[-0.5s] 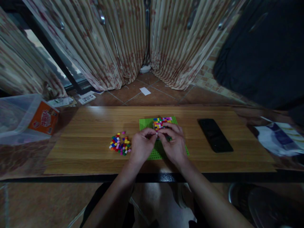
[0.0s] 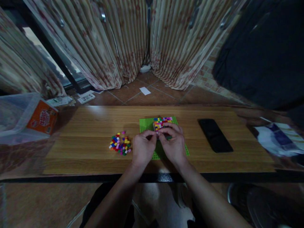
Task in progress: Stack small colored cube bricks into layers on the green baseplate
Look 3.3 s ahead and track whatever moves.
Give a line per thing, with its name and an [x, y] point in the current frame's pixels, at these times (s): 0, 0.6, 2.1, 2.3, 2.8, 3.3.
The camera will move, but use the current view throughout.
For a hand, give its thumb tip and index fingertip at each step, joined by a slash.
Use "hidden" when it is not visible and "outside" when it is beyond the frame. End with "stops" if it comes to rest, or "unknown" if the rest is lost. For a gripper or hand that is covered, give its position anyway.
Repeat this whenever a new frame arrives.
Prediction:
small magenta cube brick: hidden hidden [149, 133] [155, 134] [159, 133] [158, 133]
left hand: [155, 134]/[159, 134] [155, 136]/[159, 135] [147, 134]/[151, 134] [155, 136]/[156, 132] [157, 135]/[159, 136] [156, 135]/[159, 135]
right hand: [160, 132]/[158, 133] [160, 132]/[156, 134] [172, 128]/[170, 127] [172, 128]/[169, 127] [167, 131]/[164, 131] [162, 133]/[159, 132]

